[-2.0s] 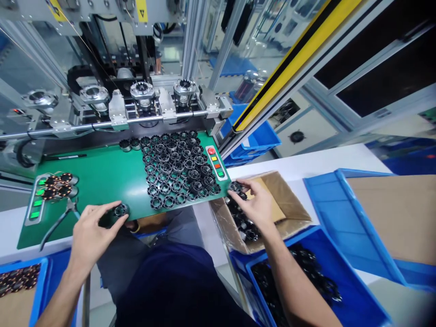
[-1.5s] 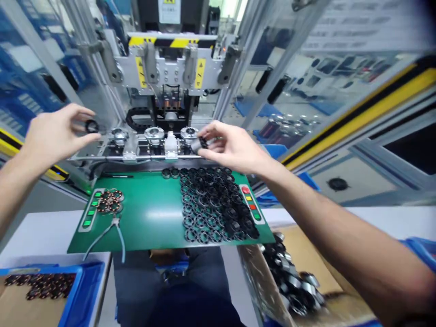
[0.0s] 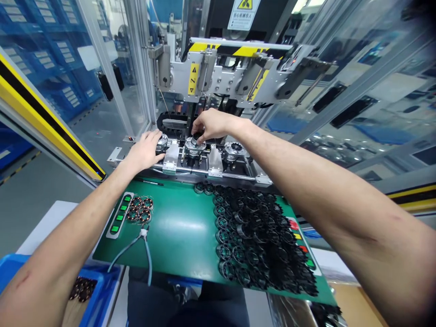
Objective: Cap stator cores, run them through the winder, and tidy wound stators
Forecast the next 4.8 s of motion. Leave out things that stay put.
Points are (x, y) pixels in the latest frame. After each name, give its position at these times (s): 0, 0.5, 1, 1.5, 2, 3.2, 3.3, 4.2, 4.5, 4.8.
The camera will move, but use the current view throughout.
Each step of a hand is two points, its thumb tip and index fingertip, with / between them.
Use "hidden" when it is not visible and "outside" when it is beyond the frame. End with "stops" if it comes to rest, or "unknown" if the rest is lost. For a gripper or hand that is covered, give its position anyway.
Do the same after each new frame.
left hand: (163, 155)/(161, 133) (163, 149)/(158, 126) (159, 148)/(160, 135) (192, 232)/(196, 204) (215, 226)/(217, 205) outside outside outside/(364, 315) outside outside/(369, 317)
right hand: (197, 145)/(193, 136) (194, 150)/(189, 136) (189, 148)/(191, 132) (266, 150)/(267, 135) (369, 276)/(332, 251) outside/(407, 326) outside outside outside outside

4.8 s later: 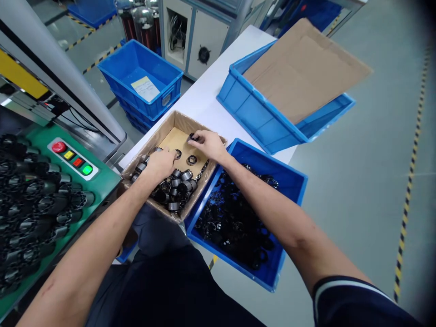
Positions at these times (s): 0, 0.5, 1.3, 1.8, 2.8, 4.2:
handful of black stator cores: (193, 150) (187, 154) (182, 161) (177, 163) (64, 226) (56, 234)
left hand: (174, 165)/(173, 158) (176, 165)/(175, 151) (122, 285)/(125, 288) outside outside (23, 277)/outside
right hand: (188, 144)/(189, 144) (184, 157)/(185, 152) (175, 168)/(178, 160) (163, 165)/(168, 164) (28, 254)/(21, 251) (72, 249)/(76, 242)

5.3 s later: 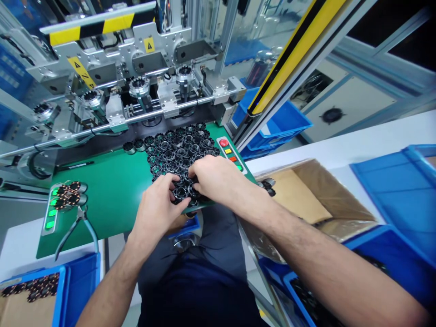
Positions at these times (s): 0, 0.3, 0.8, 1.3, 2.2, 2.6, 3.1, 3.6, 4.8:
handful of black stator cores: (196, 174) (209, 176) hidden hidden hidden hidden hidden hidden hidden
handful of black stator cores: hidden hidden hidden (295, 216) (307, 200) (290, 194) (298, 201) (220, 246) (138, 160)
left hand: (185, 200)/(180, 182) (184, 201)/(177, 180) (285, 216)/(291, 214) (284, 203)/(283, 200) (292, 204)/(287, 202) (310, 225)/(308, 221) (223, 267)/(220, 266) (151, 293)/(115, 241) (148, 175)/(126, 156)
right hand: (198, 179)/(192, 177) (222, 175)/(215, 169) (300, 221)/(295, 206) (300, 228)/(294, 208) (318, 205)/(311, 197) (306, 203)/(291, 194) (290, 199)/(290, 204) (208, 250)/(190, 246) (247, 257)/(240, 243)

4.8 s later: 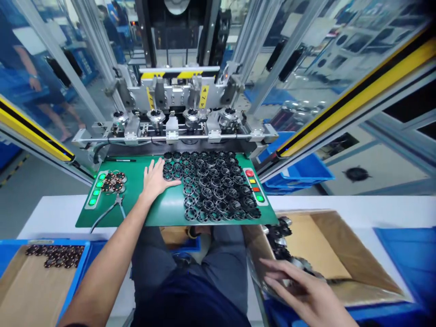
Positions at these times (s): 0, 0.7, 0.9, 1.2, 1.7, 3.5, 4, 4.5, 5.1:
handful of black stator cores: hidden hidden hidden hidden (316, 252) (308, 261) (238, 253) (174, 191) (174, 187)
right hand: (265, 278)/(258, 266) (322, 279)/(311, 263) (318, 269)/(315, 255) (308, 259)/(308, 254) (311, 256)/(312, 250) (309, 264)/(306, 265) (269, 278)/(237, 268) (176, 193)/(171, 200) (230, 260)/(217, 254)

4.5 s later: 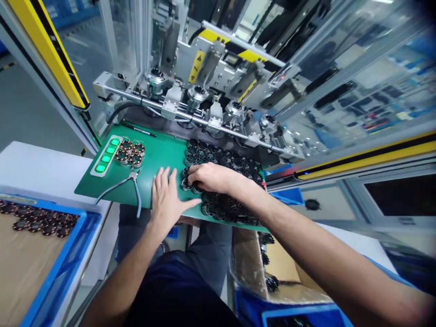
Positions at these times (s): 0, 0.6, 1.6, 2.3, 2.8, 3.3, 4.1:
handful of black stator cores: (191, 179) (199, 174) stops
handful of black stator cores: hidden hidden hidden (301, 270) (294, 262) (294, 263) (286, 263)
left hand: (197, 198)/(177, 169) (199, 184)/(184, 155) (300, 258)/(299, 244) (283, 261)/(276, 256) (290, 256)/(283, 253) (298, 260)/(290, 255) (278, 251)/(274, 251)
right hand: (198, 182)/(189, 188) (262, 263)/(248, 255) (280, 282)/(277, 271) (290, 266)/(290, 263) (284, 269)/(284, 256) (285, 262)/(286, 259) (279, 264)/(280, 259)

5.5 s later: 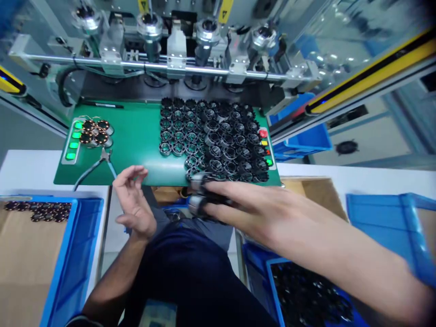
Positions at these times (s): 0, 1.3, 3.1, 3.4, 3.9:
handful of black stator cores: (202, 195) (182, 162) stops
handful of black stator cores: hidden hidden (291, 195) (288, 192) (299, 206)
left hand: (115, 227)/(134, 170) (249, 230)/(250, 191) (304, 194)/(293, 189) (300, 248)/(302, 244) (177, 205)/(180, 206)
right hand: (223, 214)/(205, 211) (302, 187)/(301, 186) (290, 198)/(289, 193) (289, 197)/(282, 191) (301, 209)/(295, 207)

